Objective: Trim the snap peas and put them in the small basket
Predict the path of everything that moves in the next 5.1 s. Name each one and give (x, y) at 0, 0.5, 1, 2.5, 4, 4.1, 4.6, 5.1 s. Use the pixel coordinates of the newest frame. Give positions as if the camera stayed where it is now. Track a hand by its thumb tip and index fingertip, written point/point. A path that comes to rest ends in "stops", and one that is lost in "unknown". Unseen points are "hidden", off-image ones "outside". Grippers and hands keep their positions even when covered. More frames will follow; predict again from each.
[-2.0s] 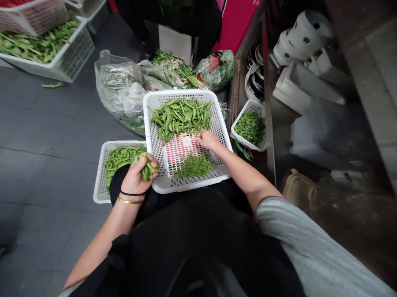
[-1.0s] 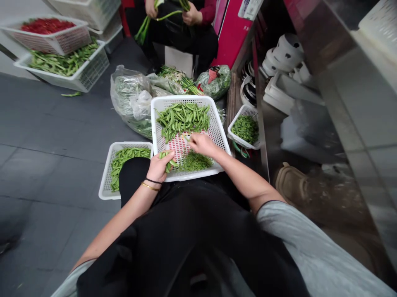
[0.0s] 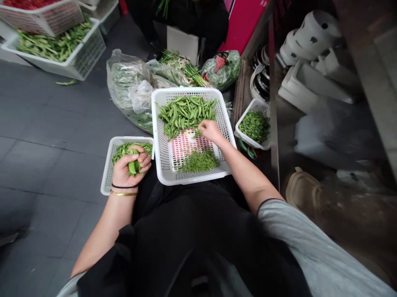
handful of snap peas: (134, 164) (162, 169) (176, 180) hidden hidden hidden hidden hidden
snap pea pod: (198, 134) (188, 136) (185, 181) hidden hidden hidden hidden hidden
snap pea pod: hidden hidden hidden (193, 134) (182, 158) (185, 161) (179, 158) hidden
left hand: (141, 156)/(142, 152) (172, 159)/(172, 160) (187, 174)/(185, 171) (124, 152)/(114, 151) (186, 161)/(182, 158) (187, 164)/(184, 161) (179, 147)/(180, 151) (174, 150)/(175, 150)
right hand: (199, 129)/(197, 131) (191, 141)/(189, 140) (189, 186)/(190, 183) (195, 137)/(197, 136) (204, 162)/(202, 155) (195, 165)/(196, 165) (192, 154)/(191, 161) (202, 131)/(204, 132)

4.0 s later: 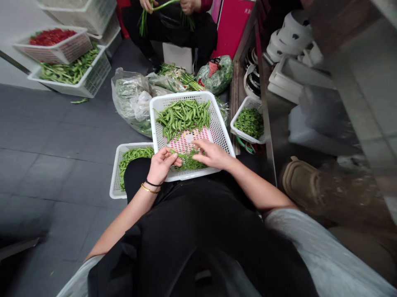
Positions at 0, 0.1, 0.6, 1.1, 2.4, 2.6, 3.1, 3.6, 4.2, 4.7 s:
handful of snap peas: hidden hidden hidden hidden hidden hidden (157, 157) hidden hidden (172, 172)
snap pea pod: hidden hidden hidden hidden (177, 157) (182, 164) hidden hidden hidden hidden
left hand: (179, 155)/(176, 154) (180, 158)/(178, 156) (172, 144)/(174, 148) (169, 147)/(170, 148) (172, 153)/(172, 155) (179, 164)/(178, 166) (158, 147)/(160, 151) (176, 156)/(179, 158) (181, 166)/(183, 170) (183, 170)/(184, 174)
right hand: (196, 156)/(194, 150) (189, 160)/(190, 161) (186, 150)/(186, 157) (198, 131)/(200, 132) (186, 162)/(187, 161) (187, 165)/(191, 170) (197, 164)/(199, 159) (194, 128)/(194, 129) (184, 181)/(188, 183) (187, 165)/(185, 161)

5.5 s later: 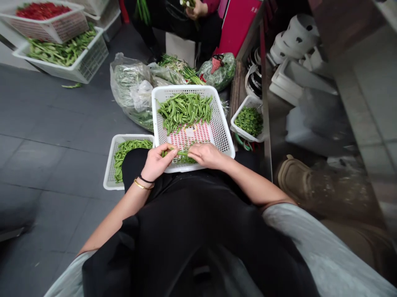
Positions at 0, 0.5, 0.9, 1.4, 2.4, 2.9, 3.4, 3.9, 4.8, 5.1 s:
handful of snap peas: (165, 153) (173, 150) (165, 146) (164, 154) (172, 145) (176, 146) (167, 146) (172, 148) (159, 140) (163, 145)
snap pea pod: hidden hidden hidden hidden (182, 141) (185, 142) (181, 150) hidden hidden hidden
left hand: (179, 151)/(179, 153) (173, 141)/(173, 147) (168, 136)/(172, 139) (173, 143)/(169, 147) (185, 144)/(184, 147) (185, 143)/(183, 148) (181, 148)/(176, 143) (178, 138)/(176, 144) (159, 128)/(162, 135) (168, 136)/(171, 136)
right hand: (188, 156)/(190, 157) (190, 149)/(191, 155) (196, 129)/(198, 130) (198, 128)/(199, 131) (185, 139)/(185, 143) (193, 144)/(197, 151) (186, 154)/(188, 155) (188, 147)/(190, 152) (193, 155)/(201, 161) unknown

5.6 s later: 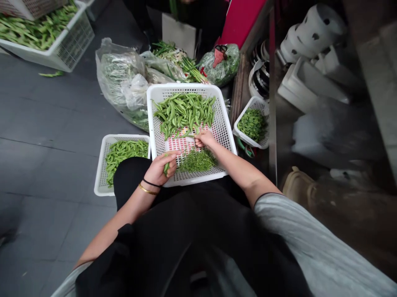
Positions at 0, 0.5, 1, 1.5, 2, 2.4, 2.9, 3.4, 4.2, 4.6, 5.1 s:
handful of snap peas: (166, 167) (169, 165) (172, 157) (163, 155) (164, 173) (175, 178) (152, 153) (172, 150) (164, 151) (181, 168) (153, 149)
snap pea pod: (191, 136) (189, 137) (185, 156) (176, 152) (175, 169) (187, 176) hidden hidden hidden hidden hidden
snap pea pod: hidden hidden hidden hidden hidden hidden (186, 137) (185, 141) (182, 151) (189, 169) hidden
left hand: (177, 157)/(180, 153) (179, 152)/(178, 153) (186, 155)/(182, 151) (178, 149)/(172, 148) (177, 169)/(181, 165) (191, 185)/(190, 181) (147, 141)/(151, 138) (184, 151)/(177, 151) (178, 148)/(175, 147) (186, 173)/(185, 169) (154, 145)/(158, 144)
right hand: (194, 135)/(195, 139) (195, 138)/(196, 138) (190, 162)/(191, 164) (183, 154)/(183, 152) (200, 142)/(199, 138) (185, 174)/(190, 180) (191, 146)/(193, 145) (182, 152)/(185, 149) (206, 145)/(205, 139) (191, 168)/(196, 170) (195, 146)/(191, 141)

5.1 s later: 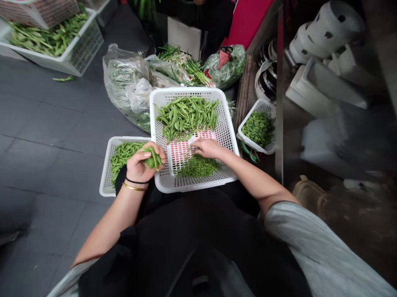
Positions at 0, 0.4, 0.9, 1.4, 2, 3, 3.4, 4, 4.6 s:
handful of snap peas: (152, 158) (161, 161) (171, 173) (171, 187) (147, 168) (175, 183) (177, 185) (180, 185) (153, 178)
snap pea pod: hidden (185, 141) (185, 178) (183, 182) hidden hidden hidden hidden hidden
snap pea pod: hidden hidden hidden hidden hidden (192, 166) (187, 187) (188, 183) hidden
left hand: (153, 153)/(157, 152) (175, 156)/(169, 158) (186, 174)/(185, 168) (182, 188)/(185, 181) (154, 161)/(155, 160) (192, 179)/(190, 178) (191, 182)/(186, 182) (193, 193)/(188, 189) (154, 167)/(157, 169)
right hand: (196, 151)/(192, 146) (190, 147)/(192, 146) (189, 185)/(189, 185) (201, 175)/(199, 159) (194, 169)/(197, 173) (195, 161)/(198, 162) (188, 196)/(192, 199) (189, 186)/(194, 188) (197, 145)/(198, 144)

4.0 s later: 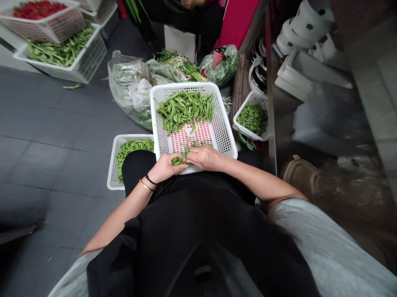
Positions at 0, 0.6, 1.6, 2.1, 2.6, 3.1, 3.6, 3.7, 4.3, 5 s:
handful of snap peas: (177, 161) (153, 152) (171, 159) (175, 159) (162, 148) (173, 158) (167, 154) (169, 149) (157, 146) (174, 156)
snap pea pod: hidden (192, 126) (181, 163) (182, 157) (177, 150) (181, 162) (174, 156) (175, 150) hidden hidden
left hand: (189, 167)/(185, 165) (153, 141)/(156, 146) (183, 156)/(181, 154) (183, 152)/(180, 156) (172, 145)/(170, 144) (184, 156)/(183, 157) (178, 155)/(179, 156) (176, 145)/(176, 148) (159, 138)/(162, 143) (183, 148)/(181, 152)
right hand: (186, 161)/(191, 165) (194, 134)/(195, 134) (189, 164)/(187, 165) (184, 151)/(188, 154) (186, 152)/(186, 152) (184, 149)/(185, 155) (176, 149)/(181, 155) (177, 142)/(180, 148) (185, 130)/(182, 128) (188, 157)/(183, 156)

